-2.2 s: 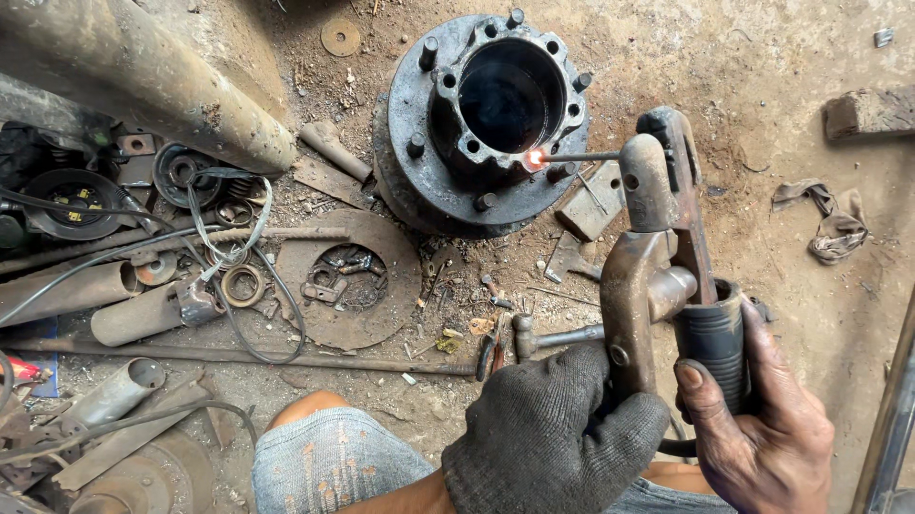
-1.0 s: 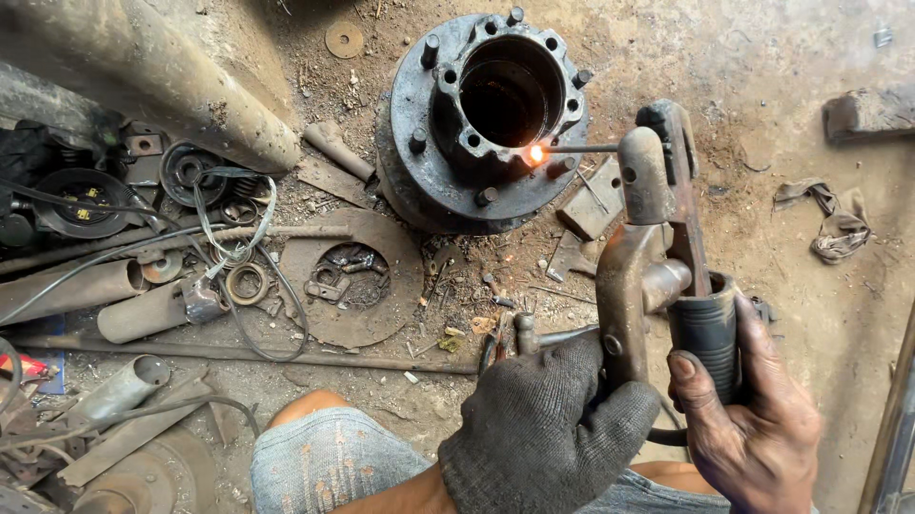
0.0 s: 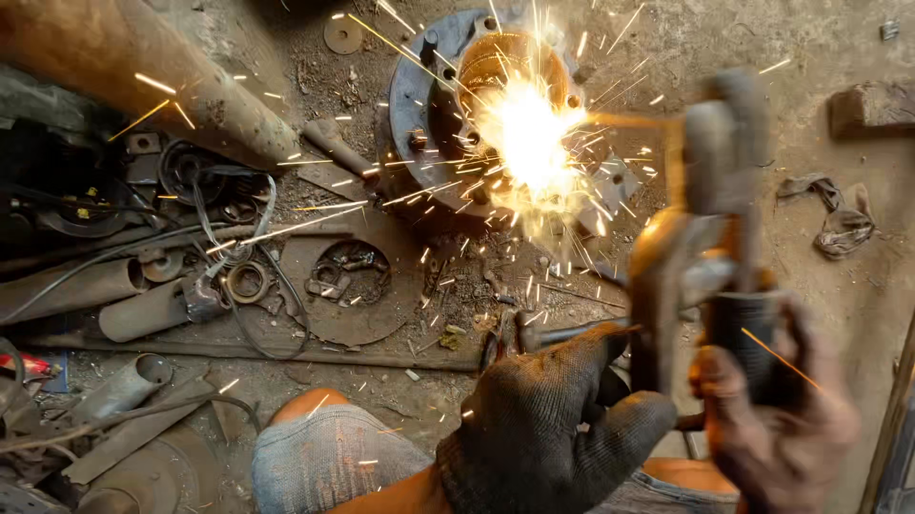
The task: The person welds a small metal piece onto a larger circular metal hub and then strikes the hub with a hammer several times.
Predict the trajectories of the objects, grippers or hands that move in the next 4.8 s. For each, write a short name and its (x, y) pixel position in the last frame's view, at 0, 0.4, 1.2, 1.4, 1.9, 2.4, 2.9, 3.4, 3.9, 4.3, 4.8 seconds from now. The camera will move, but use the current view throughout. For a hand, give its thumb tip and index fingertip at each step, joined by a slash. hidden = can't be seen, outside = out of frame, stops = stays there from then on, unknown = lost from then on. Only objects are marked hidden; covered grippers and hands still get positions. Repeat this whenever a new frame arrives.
welding electrode holder with rod and cable: (718, 257) (868, 140) (730, 173) (725, 167) stops
square-headed sledge hammer with pipe handle: (570, 250) (570, 250) (570, 250) (707, 337) (671, 412) (660, 448) (837, 395) (551, 354) (585, 321) (562, 304) (555, 294)
left hand: (652, 398)/(645, 369) (618, 452)/(579, 404) (359, 171)/(369, 205) unknown
right hand: (720, 362)/(771, 303) (872, 183)/(838, 193) (700, 211)/(715, 203) (630, 286)/(638, 281) (663, 308)/(656, 300) (684, 310)/(690, 319) (701, 240)/(703, 233) (563, 280)/(572, 279) (574, 279)/(580, 290) (565, 284)/(568, 293) (565, 282)/(568, 292)

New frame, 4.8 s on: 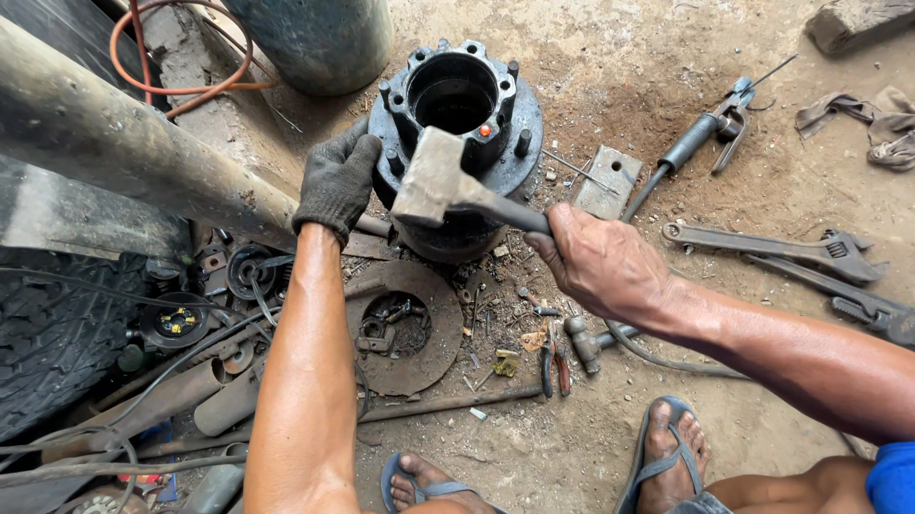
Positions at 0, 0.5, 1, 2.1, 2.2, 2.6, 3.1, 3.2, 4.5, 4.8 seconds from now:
square-headed sledge hammer with pipe handle: (489, 203) (488, 211) (503, 193) (495, 207) (505, 188) (501, 212) (502, 199) (504, 186) stops
right hand: (539, 229)/(553, 245) (540, 236)/(554, 247) (553, 225)/(567, 238) (550, 227)/(562, 244) (554, 222)/(565, 241) (556, 228)/(573, 242) (557, 220)/(572, 236) (553, 218)/(566, 237) stops

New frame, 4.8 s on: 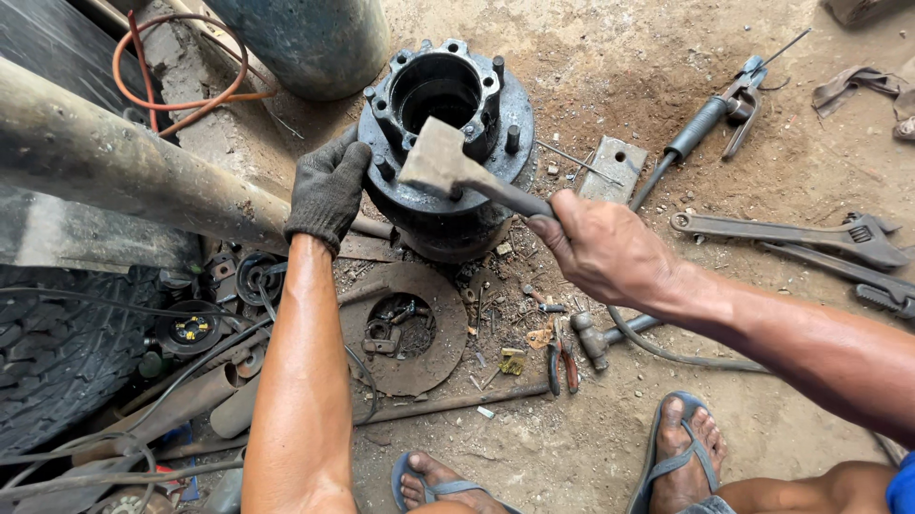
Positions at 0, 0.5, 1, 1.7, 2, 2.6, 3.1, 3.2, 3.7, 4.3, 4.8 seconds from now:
square-headed sledge hammer with pipe handle: (493, 187) (513, 155) (520, 149) (502, 181) (491, 196) (493, 178) (536, 150) (540, 144) (528, 144) (571, 84) (532, 115)
right hand: (542, 214)/(555, 240) (554, 210)/(568, 241) (560, 193)/(566, 231) (548, 210)/(566, 224) (547, 214)/(565, 225) (543, 209)/(561, 223) (563, 191)/(552, 240) (563, 188)/(548, 242) (559, 187)/(562, 228) (599, 153)/(615, 178) (580, 163)/(601, 190)

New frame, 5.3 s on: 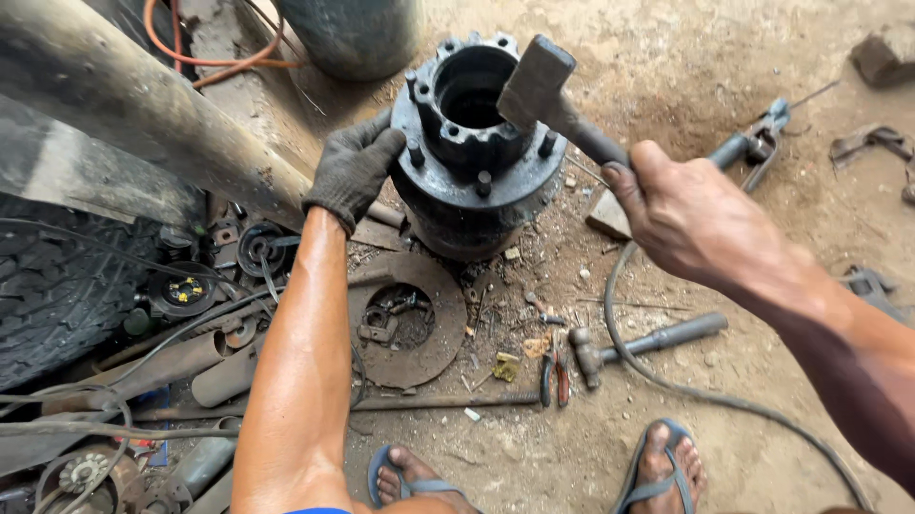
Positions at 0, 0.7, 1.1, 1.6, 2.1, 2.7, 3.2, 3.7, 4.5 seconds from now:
square-headed sledge hammer with pipe handle: (579, 131) (603, 99) (572, 123) (600, 181) (603, 212) (610, 95) (589, 114) (658, 318) (647, 352)
left hand: (404, 135)/(407, 111) (407, 138)/(408, 117) (407, 138)/(411, 115) (391, 116)/(407, 137) (401, 115)/(400, 156) (403, 111)/(391, 148) (402, 112)/(392, 150) (262, 233)/(248, 250) (521, 387)/(499, 391)
right hand: (614, 173)/(639, 198) (634, 152)/(665, 183) (628, 159)/(644, 192) (623, 214)/(655, 205) (633, 158)/(649, 169) (646, 154)/(660, 207) (628, 165)/(661, 227) (701, 350)/(740, 351) (657, 376)/(674, 376)

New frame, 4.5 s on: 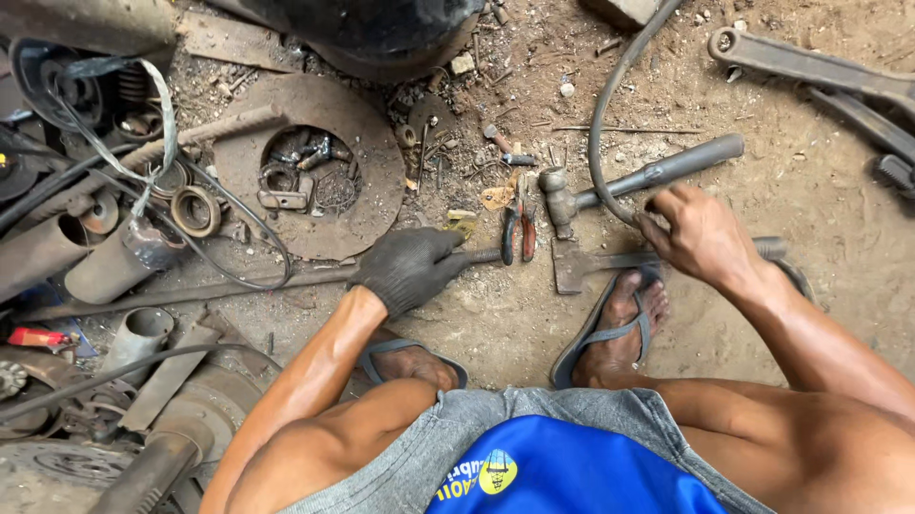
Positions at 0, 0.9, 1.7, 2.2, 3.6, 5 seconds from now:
small reddish bolt: (497, 138) (497, 138) (497, 138) (497, 138) hidden (332, 221)
red and black handled pliers: (518, 227) (518, 227) (518, 227) (535, 223) (561, 256) (561, 256)
left hand: (472, 265)/(446, 269) (555, 147)/(530, 149) (459, 138)/(455, 131) (463, 213)/(462, 202) (412, 213)/(416, 212) (343, 244)/(323, 218)
right hand: (643, 228)/(665, 228) (616, 242)/(622, 234) (597, 249)/(611, 245) (528, 261)/(548, 249) outside outside

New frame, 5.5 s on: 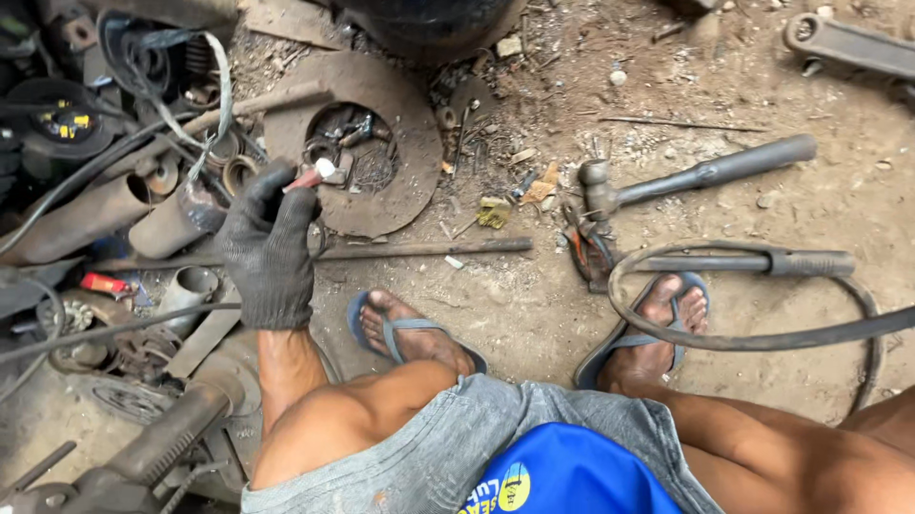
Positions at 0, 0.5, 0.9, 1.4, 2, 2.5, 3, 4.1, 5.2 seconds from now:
welding electrode holder with rod and cable: outside outside outside (832, 24) outside (732, 8) outside outside outside
small reddish bolt: (312, 176) (334, 186) outside outside hidden outside outside outside hidden
left hand: (309, 193)/(282, 178) (332, 206)/(318, 180) outside outside outside outside outside outside outside

